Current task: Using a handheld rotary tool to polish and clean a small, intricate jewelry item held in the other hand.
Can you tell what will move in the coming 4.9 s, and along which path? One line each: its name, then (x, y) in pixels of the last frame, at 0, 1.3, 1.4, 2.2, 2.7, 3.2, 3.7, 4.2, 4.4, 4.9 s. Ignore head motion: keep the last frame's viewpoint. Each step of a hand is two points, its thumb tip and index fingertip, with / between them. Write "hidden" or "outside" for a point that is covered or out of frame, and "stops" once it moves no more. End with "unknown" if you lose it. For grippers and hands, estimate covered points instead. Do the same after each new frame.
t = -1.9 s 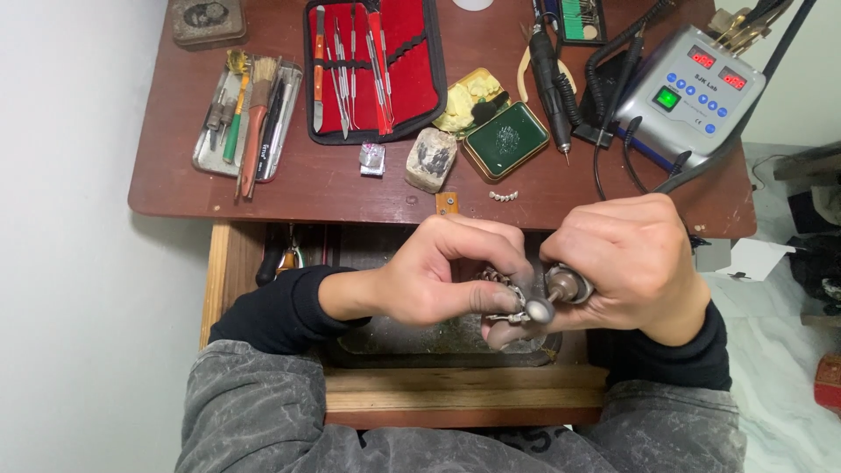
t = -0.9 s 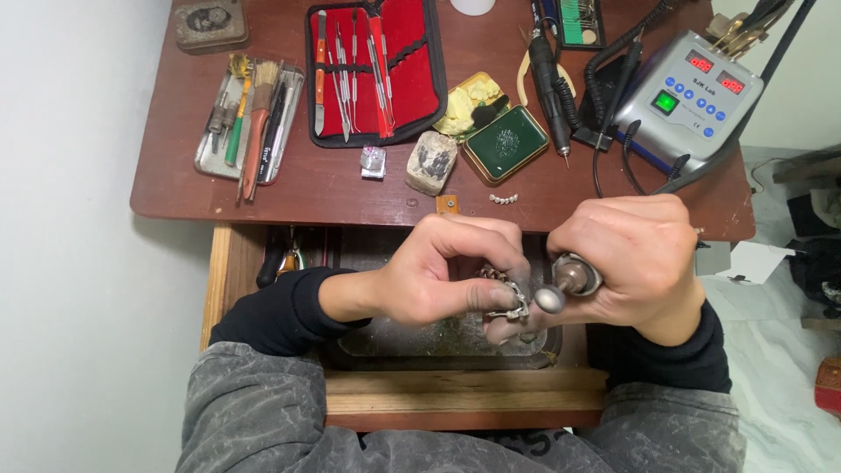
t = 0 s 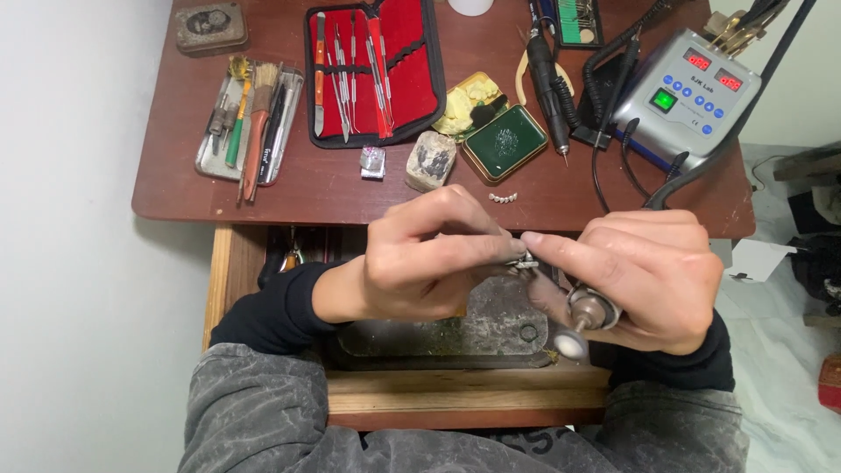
silver link bracelet: (523, 261) (524, 266) (524, 267) (537, 266) (543, 280) (535, 262) (396, 128) (431, 138) (459, 167) (485, 202)
metal rotary handpiece with polishing wheel: (591, 309) (594, 317) (597, 319) (620, 318) (669, 304) (642, 280) (488, 162) stops
left hand: (496, 237)/(517, 243) (511, 270)/(509, 251) (511, 267)/(509, 249) (512, 261)/(521, 250) (522, 287)/(554, 298) (517, 283)/(525, 273) (393, 152)/(400, 131) (434, 163)/(435, 149) (459, 194)/(455, 168) (475, 220)/(483, 203)
right hand: (525, 275)/(531, 236) (521, 296)/(538, 252) (524, 298)/(541, 255) (543, 291)/(559, 269) (572, 261)/(595, 248) (555, 272)/(565, 238) (481, 181)/(493, 169) (497, 181)/(489, 162) (496, 182)/(500, 170) (490, 217)/(499, 172)

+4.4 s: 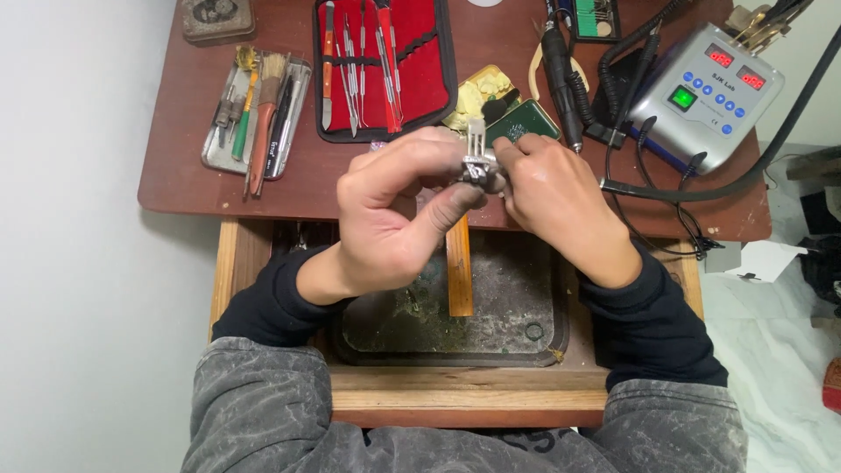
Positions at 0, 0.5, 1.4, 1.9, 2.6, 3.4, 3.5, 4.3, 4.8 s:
silver link bracelet: (477, 166) (503, 202) (541, 226) (556, 272) (555, 287) (540, 280) (543, 282) (541, 290) (541, 294)
metal rotary handpiece with polishing wheel: (505, 167) (503, 163) (630, 281) (660, 301) (656, 289) (605, 272) (610, 274) (596, 275) (596, 279)
left hand: (476, 194)/(472, 166) (492, 221)/(500, 203) (520, 230)/(537, 225) (538, 286)/(559, 260) (543, 298)/(556, 287) (526, 291)/(535, 278) (527, 291)/(532, 279) (528, 292)/(529, 289) (527, 296)/(528, 293)
right hand: (508, 178)/(512, 165) (500, 214)/(512, 168) (546, 251)/(562, 235) (572, 284)/(581, 265) (575, 294)/(575, 275) (542, 310)/(588, 254) (541, 319)/(592, 255) (532, 323)/(586, 258) (532, 328)/(587, 260)

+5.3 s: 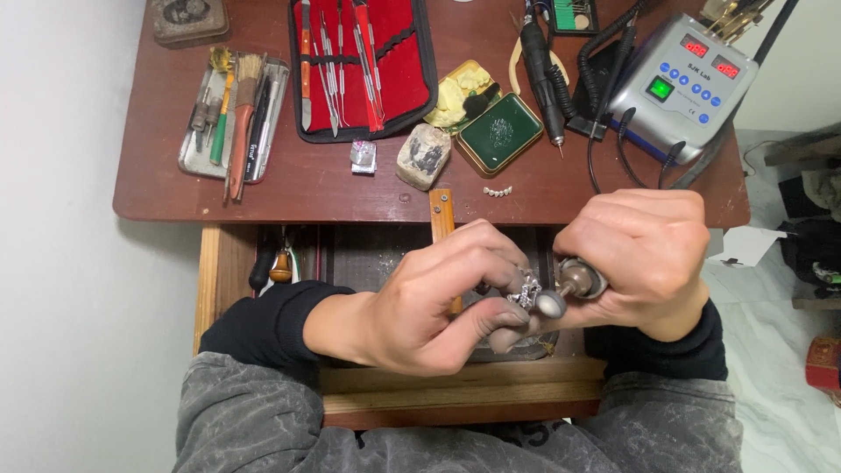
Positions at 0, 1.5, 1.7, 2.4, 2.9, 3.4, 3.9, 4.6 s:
left hand: (514, 299)/(516, 292) (511, 300)/(513, 290) (512, 304)/(513, 293) (516, 308)/(516, 297) (509, 316)/(516, 301) stops

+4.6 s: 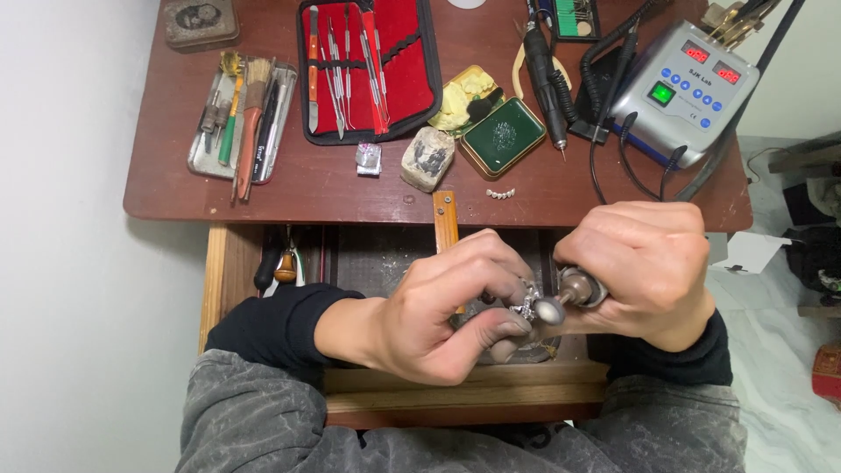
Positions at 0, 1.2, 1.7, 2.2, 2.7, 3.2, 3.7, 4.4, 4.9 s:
silver link bracelet: (526, 306) (525, 305) (523, 297) (522, 300) (522, 306) (528, 308) (532, 289) (546, 270) (528, 274)
metal rotary handpiece with polishing wheel: (578, 288) (577, 291) (580, 282) (578, 283) (597, 284) (628, 320) (635, 331) (646, 340) (614, 335)
left hand: (515, 313)/(520, 302) (514, 311)/(519, 300) (513, 303)/(513, 293) (512, 303)/(516, 296) (509, 308)/(515, 302) (516, 321)/(523, 294) (517, 297)/(520, 277) (527, 283)/(534, 257) (510, 260)/(524, 264)
right hand: (531, 332)/(573, 265) (539, 329)/(567, 265) (526, 318)/(573, 261) (528, 320)/(572, 259) (526, 321)/(582, 259) (547, 309)/(550, 248) (543, 302)/(551, 274) (547, 302)/(572, 270) (521, 302)/(543, 280)

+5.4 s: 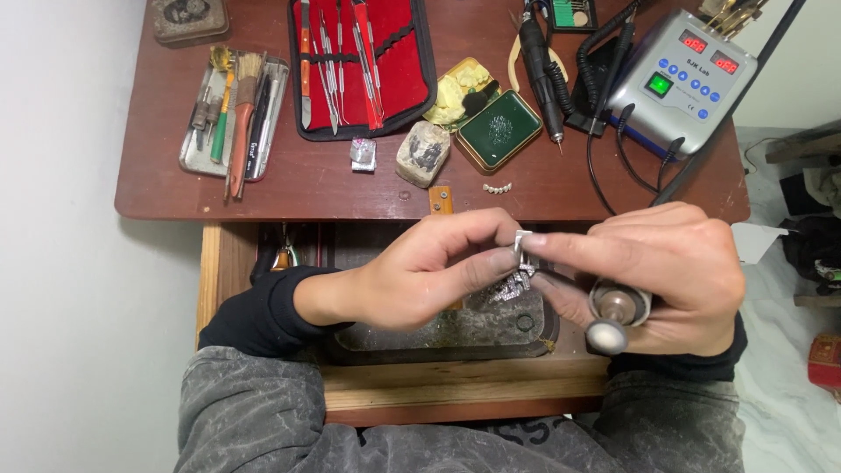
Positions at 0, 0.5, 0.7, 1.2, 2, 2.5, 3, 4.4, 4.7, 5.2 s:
silver link bracelet: (518, 277) (538, 264) (538, 259) (512, 300) (425, 175) (411, 161) (482, 194) (511, 269) stops
metal rotary handpiece with polishing wheel: (618, 304) (641, 277) (673, 275) (612, 264) (517, 155) (486, 167) (562, 160) (565, 257) stops
left hand: (512, 256)/(509, 272) (531, 279)/(537, 253) (524, 272)/(536, 253) (502, 305)/(516, 291) (426, 200)/(435, 176) (402, 179)/(412, 167) (473, 205)/(481, 199) (512, 289)/(501, 274) (502, 281)/(497, 278) (505, 288)/(499, 281)
right hand: (529, 277)/(534, 236) (545, 253)/(565, 257) (568, 248)/(588, 249) (561, 365)/(580, 251) (506, 179)/(496, 138) (486, 172)/(478, 161) (490, 204)/(535, 146) (513, 308)/(558, 237) (517, 314)/(554, 242) (519, 316)/(560, 242)

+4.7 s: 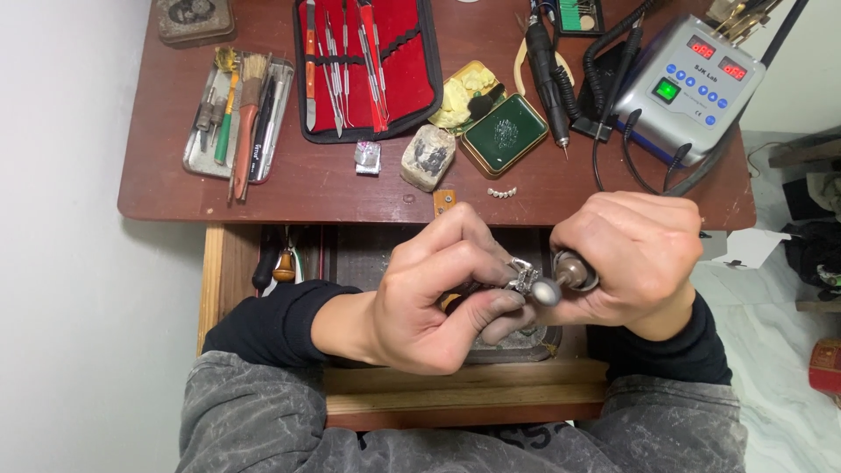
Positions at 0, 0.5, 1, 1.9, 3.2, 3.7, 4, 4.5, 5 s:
silver link bracelet: (523, 279) (523, 282) (523, 283) (522, 284) (524, 289) (525, 291) (526, 294) (527, 298) (530, 307)
metal rotary handpiece with polishing wheel: (573, 271) (577, 271) (573, 276) (573, 276) (574, 278) (576, 276) (579, 273) (594, 280) (589, 285)
left hand: (513, 288)/(507, 284) (516, 295)/(509, 288) (516, 297)/(507, 289) (510, 300)/(511, 286) (513, 302)/(510, 291) (514, 304)/(513, 293) (514, 306)/(513, 295) (512, 306)/(511, 298) (514, 317)/(515, 310)
right hand: (527, 321)/(564, 247) (529, 323)/(570, 248) (528, 321)/(564, 253) (530, 323)/(566, 255) (524, 325)/(564, 258) (530, 325)/(564, 252) (527, 326)/(567, 251) (546, 308)/(580, 254) (547, 310)/(573, 255)

